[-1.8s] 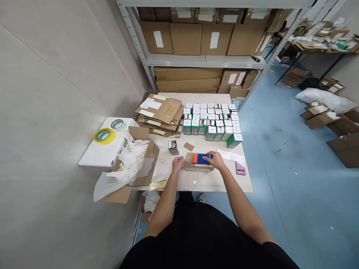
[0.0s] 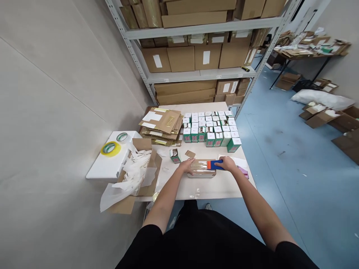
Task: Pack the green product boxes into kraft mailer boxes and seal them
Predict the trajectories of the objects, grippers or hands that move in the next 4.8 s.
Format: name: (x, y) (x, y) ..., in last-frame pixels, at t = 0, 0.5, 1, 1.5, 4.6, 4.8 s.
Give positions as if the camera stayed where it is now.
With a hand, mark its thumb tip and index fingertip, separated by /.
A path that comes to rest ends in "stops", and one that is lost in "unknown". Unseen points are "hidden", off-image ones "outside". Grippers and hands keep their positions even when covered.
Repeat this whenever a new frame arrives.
blue and orange tape dispenser: (215, 165) (231, 165) (222, 167) (230, 175) (232, 183) (232, 183)
kraft mailer box: (201, 169) (202, 168) (202, 168) (202, 167) (203, 161) (204, 161)
left hand: (196, 173)/(196, 161) (196, 171)/(196, 160) (194, 175)/(196, 158) (192, 175)/(195, 159) (189, 166)/(186, 161) (193, 164)/(189, 157)
right hand: (215, 163)/(219, 163) (233, 164)/(237, 165) (222, 166)/(227, 164) (232, 176)/(233, 173) (215, 167)/(216, 165) (214, 166)/(215, 164)

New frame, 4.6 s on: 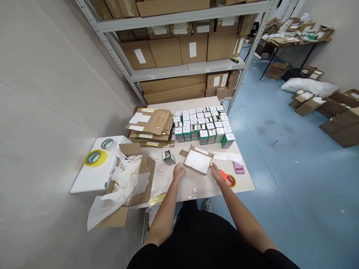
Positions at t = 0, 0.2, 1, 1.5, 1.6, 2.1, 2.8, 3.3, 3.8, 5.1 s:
kraft mailer box: (198, 161) (198, 160) (196, 165) (196, 169) (196, 169) (199, 169) (164, 193) (154, 201) (153, 200) (198, 170)
white packing paper piece: hidden hidden hidden hidden hidden hidden hidden (135, 171) (135, 171) (197, 173)
left hand: (184, 167)/(180, 162) (188, 164)/(184, 158) (180, 172)/(178, 163) (192, 175)/(189, 172) (194, 181)/(190, 174) (192, 179)/(193, 179) (165, 207)/(166, 206) (156, 212)/(157, 214) (155, 211)/(156, 212) (191, 181)/(191, 179)
right hand: (210, 166)/(211, 163) (209, 165)/(210, 162) (214, 165)/(213, 161) (206, 174)/(204, 171) (205, 179)/(204, 171) (209, 167)/(210, 156) (167, 177)/(164, 169) (138, 174)/(134, 173) (138, 173)/(134, 172) (202, 167)/(199, 161)

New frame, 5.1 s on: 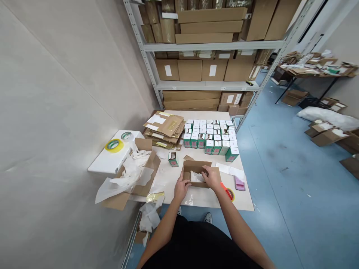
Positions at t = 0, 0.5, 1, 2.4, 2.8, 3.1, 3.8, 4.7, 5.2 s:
kraft mailer box: (198, 174) (195, 170) (193, 171) (193, 171) (196, 170) (198, 171) (181, 181) (158, 182) (160, 179)
green product box: (173, 159) (173, 159) (171, 159) (197, 167) (197, 172) (197, 173) (182, 185) (160, 185) (162, 182)
white packing paper piece: (197, 177) (190, 170) (190, 170) hidden hidden hidden hidden hidden hidden
white packing paper piece: hidden hidden hidden hidden hidden hidden hidden (133, 169) (135, 159)
left hand: (189, 184)/(190, 182) (185, 177)/(188, 172) (167, 157)/(166, 153) (186, 164)/(185, 158) (190, 180)/(190, 169) (190, 180)/(191, 179) (181, 194)/(181, 194) (161, 193)/(161, 195) (161, 191)/(161, 193)
right hand: (203, 172)/(201, 166) (187, 164)/(188, 160) (172, 154)/(172, 154) (205, 168)/(210, 165) (208, 172)/(212, 168) (210, 176)/(211, 171) (186, 178)/(184, 172) (133, 173)/(130, 166) (135, 161)/(133, 162)

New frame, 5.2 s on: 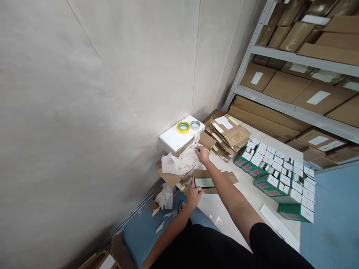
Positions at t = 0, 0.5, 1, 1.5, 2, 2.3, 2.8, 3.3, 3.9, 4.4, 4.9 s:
blue and orange tape dispenser: (265, 246) (265, 246) (265, 246) (265, 246) (265, 246) (265, 246) (265, 246) (265, 246) (265, 246) (264, 242) (271, 231)
kraft mailer box: (208, 182) (222, 187) (245, 196) (239, 196) (236, 199) (237, 202) (237, 198) (239, 196) (238, 197) (238, 200) (239, 200)
green product box: (204, 182) (221, 190) (238, 194) (231, 189) (229, 189) hidden hidden hidden hidden hidden hidden
white packing paper piece: (196, 149) (233, 177) (253, 200) (241, 197) (238, 198) (238, 200) (238, 198) (240, 195) hidden hidden hidden
left hand: (203, 192)/(202, 194) (216, 198)/(216, 198) (235, 202)/(235, 203) (230, 199)/(232, 196) (226, 190)/(224, 181) (222, 208)/(229, 194) (227, 202)/(228, 193) (230, 192)/(240, 182) (236, 203)/(236, 193) (236, 202)/(237, 194) (237, 205)/(239, 196)
right hand: (196, 150)/(193, 150) (236, 174)/(233, 172) (254, 205)/(254, 196) (244, 200)/(245, 195) unknown

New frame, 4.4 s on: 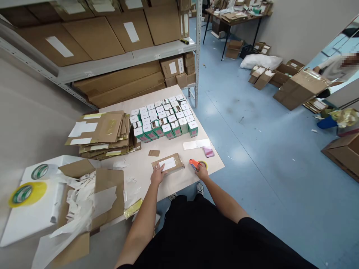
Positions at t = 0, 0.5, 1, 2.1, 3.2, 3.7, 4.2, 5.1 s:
blue and orange tape dispenser: (198, 165) (192, 158) (166, 166) (166, 168) (166, 165) (166, 165) (165, 165) (171, 162)
left hand: (165, 171)/(163, 164) (167, 171)/(165, 164) (160, 171)/(161, 164) (163, 166)/(164, 166) (142, 171)/(144, 171) (150, 170)/(151, 172) (155, 171)/(153, 169) (163, 176)/(156, 163)
right hand: (195, 171)/(196, 165) (190, 163)/(191, 161) (165, 173)/(167, 167) (168, 174)/(167, 169) (164, 166)/(169, 164) (163, 166)/(168, 162) (163, 167)/(169, 163) (169, 164)/(175, 160)

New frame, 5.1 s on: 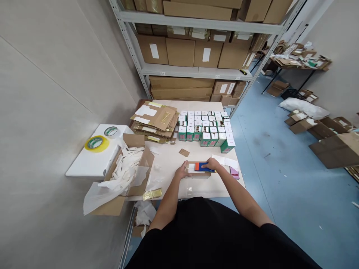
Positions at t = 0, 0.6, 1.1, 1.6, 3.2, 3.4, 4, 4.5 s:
blue and orange tape dispenser: (204, 167) (222, 167) (224, 169) (217, 170) (204, 165) (206, 165) (219, 169) (197, 164)
kraft mailer box: (197, 170) (198, 169) (197, 169) (192, 168) (199, 167) (199, 166) (197, 165) (187, 162)
left hand: (191, 176)/(187, 161) (191, 176)/(186, 160) (190, 175)/(186, 160) (185, 176)/(182, 161) (194, 160)/(194, 158) (195, 159)/(194, 159) (192, 159)/(191, 159) (177, 155)/(171, 154)
right hand: (201, 168)/(206, 166) (220, 168)/(225, 168) (223, 170)/(228, 169) (216, 170)/(221, 172) (203, 164)/(209, 164) (206, 165)/(212, 166) (219, 168)/(225, 171) (197, 164)/(202, 168)

